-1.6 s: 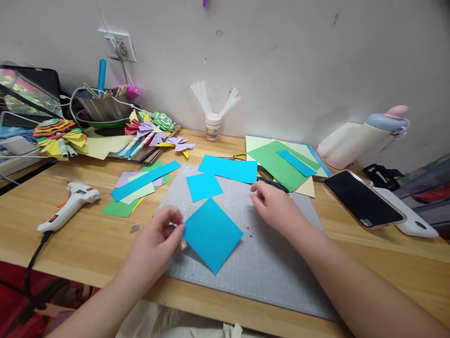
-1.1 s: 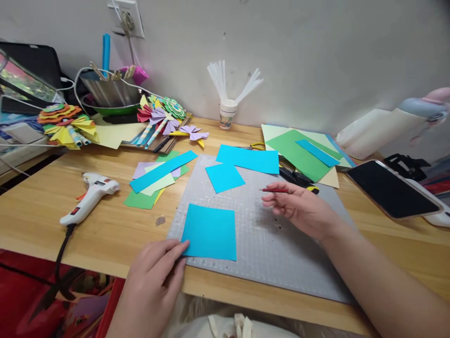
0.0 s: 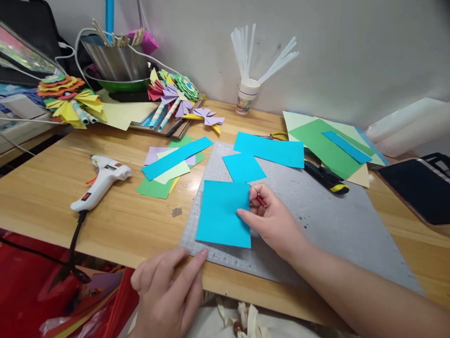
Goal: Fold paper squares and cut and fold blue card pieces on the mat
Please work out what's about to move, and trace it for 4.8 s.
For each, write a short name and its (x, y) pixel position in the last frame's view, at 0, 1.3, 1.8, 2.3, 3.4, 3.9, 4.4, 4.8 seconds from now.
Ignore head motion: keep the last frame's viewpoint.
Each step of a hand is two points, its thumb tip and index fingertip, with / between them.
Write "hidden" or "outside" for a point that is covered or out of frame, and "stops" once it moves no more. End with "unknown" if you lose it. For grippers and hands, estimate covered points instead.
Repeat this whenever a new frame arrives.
large blue paper square: (225, 214) (221, 222) (218, 224) (218, 225) (217, 225) stops
red pencil: (259, 199) (256, 189) (244, 187) stops
left hand: (191, 271)/(205, 256) (195, 258)/(204, 247) (184, 279)/(193, 254) (189, 281)/(194, 253) (185, 276)/(191, 250) stops
right hand: (238, 211)/(252, 204) (239, 204)/(253, 195) (230, 204)/(243, 194) (230, 203)/(244, 195) (229, 202)/(242, 196) stops

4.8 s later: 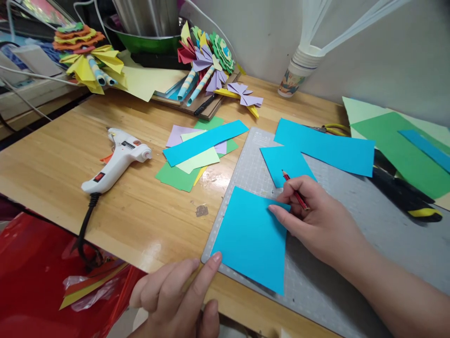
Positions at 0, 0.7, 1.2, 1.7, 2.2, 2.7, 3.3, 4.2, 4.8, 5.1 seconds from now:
red pencil: (295, 192) (295, 192) (355, 239) (326, 315) (333, 319) (271, 177) (259, 189) (256, 190) (256, 189) (290, 165)
left hand: (205, 292)/(214, 259) (204, 288)/(216, 261) (224, 286)/(233, 263) (223, 281)/(231, 260) (246, 272)/(242, 253) (241, 249)/(244, 229) (239, 240)/(241, 227) stops
right hand: (273, 206)/(284, 203) (275, 207)/(283, 204) (305, 244)/(309, 249) outside/(291, 327) outside/(302, 333) (265, 170)/(251, 179) (245, 193)/(249, 195) (244, 194)/(248, 198) (244, 193)/(248, 197) (268, 163)/(261, 169)

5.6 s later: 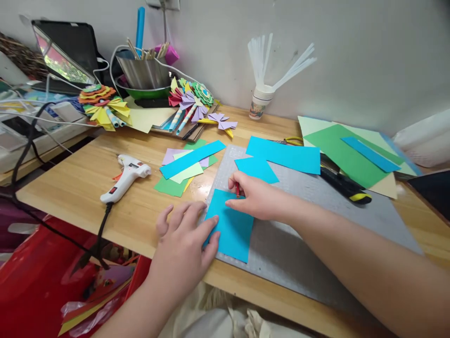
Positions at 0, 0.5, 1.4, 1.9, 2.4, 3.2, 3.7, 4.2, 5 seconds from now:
large blue paper square: (230, 224) (315, 200) (304, 220) (305, 221) (303, 220) (310, 221) stops
red pencil: (238, 189) (338, 226) (332, 229) (331, 228) (328, 228) (326, 261) (324, 260) (321, 259) (320, 259)
left hand: (215, 229)/(219, 222) (267, 228)/(267, 202) (298, 229)/(283, 229) (296, 234)/(284, 229) (294, 234)/(283, 228) (291, 231)/(282, 228) (282, 217)/(283, 217) stops
right hand: (230, 201)/(232, 191) (329, 224)/(322, 234) (317, 236)/(323, 235) (319, 239)/(325, 235) (318, 240)/(322, 237) (315, 270)/(304, 261) (313, 269)/(311, 268) (312, 269)/(307, 269) (312, 268)/(308, 272)

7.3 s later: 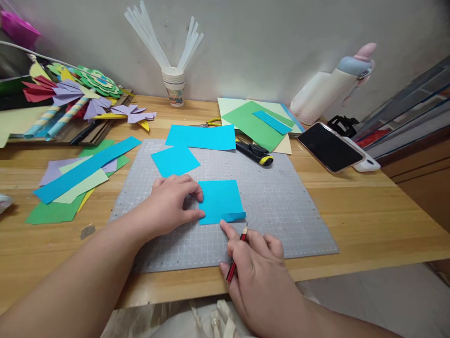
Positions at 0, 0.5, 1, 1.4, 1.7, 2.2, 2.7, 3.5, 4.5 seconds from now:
red pencil: (237, 254) (254, 251) (255, 248) (255, 248) (255, 247) (254, 247) (258, 241) (268, 237) (266, 241)
left hand: (204, 214)/(200, 203) (205, 213)/(200, 202) (201, 193)/(199, 189) (183, 176)/(186, 162) (186, 179)/(189, 165) (203, 208)/(215, 218) (205, 214)/(225, 221) (205, 219)/(213, 229) (196, 241)/(202, 232)
right hand: (229, 257)/(221, 242) (248, 255)/(242, 249) (249, 250)/(248, 252) (246, 251)/(244, 245) (246, 250)/(244, 244) (245, 250)/(244, 245) (248, 242)/(243, 231) (258, 241)/(245, 222) (258, 242)/(244, 223)

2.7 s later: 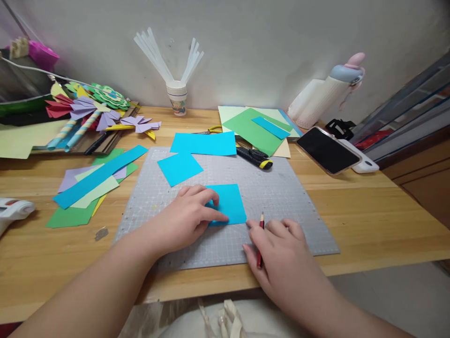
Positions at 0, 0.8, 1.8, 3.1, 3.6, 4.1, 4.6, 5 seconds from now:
red pencil: (260, 241) (270, 237) (269, 240) (279, 179) (274, 174) stops
left hand: (209, 216)/(229, 222) (209, 220)/(217, 230) (201, 241)/(207, 233) (226, 228)/(223, 226) (225, 178)/(214, 181) (220, 177)/(217, 181) (224, 178)/(219, 184) (228, 192)/(224, 199)
right hand: (250, 242)/(246, 231) (260, 240)/(247, 223) (260, 242)/(247, 224) (288, 177)/(273, 174) (232, 180)/(232, 186) (235, 178)/(229, 181) (242, 189)/(234, 187) (236, 193)/(233, 190)

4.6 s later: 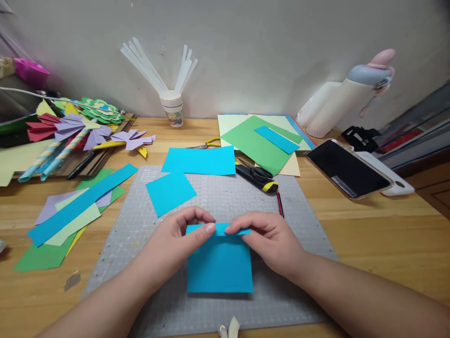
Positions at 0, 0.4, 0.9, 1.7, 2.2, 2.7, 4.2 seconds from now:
large blue paper square: (219, 258) (223, 260) (225, 263) (220, 258) (226, 286) (230, 281) (231, 254)
left hand: (216, 222)/(212, 223) (220, 239)/(216, 246) (223, 241)/(219, 249) (219, 227)/(211, 233) (220, 245)/(218, 255) (220, 245)/(216, 256) (211, 230)/(212, 202)
right hand: (239, 232)/(228, 233) (230, 242)/(227, 235) (229, 240)/(229, 245) (231, 230)/(237, 232) (223, 247)/(227, 251) (227, 239)/(232, 247) (241, 211)/(250, 221)

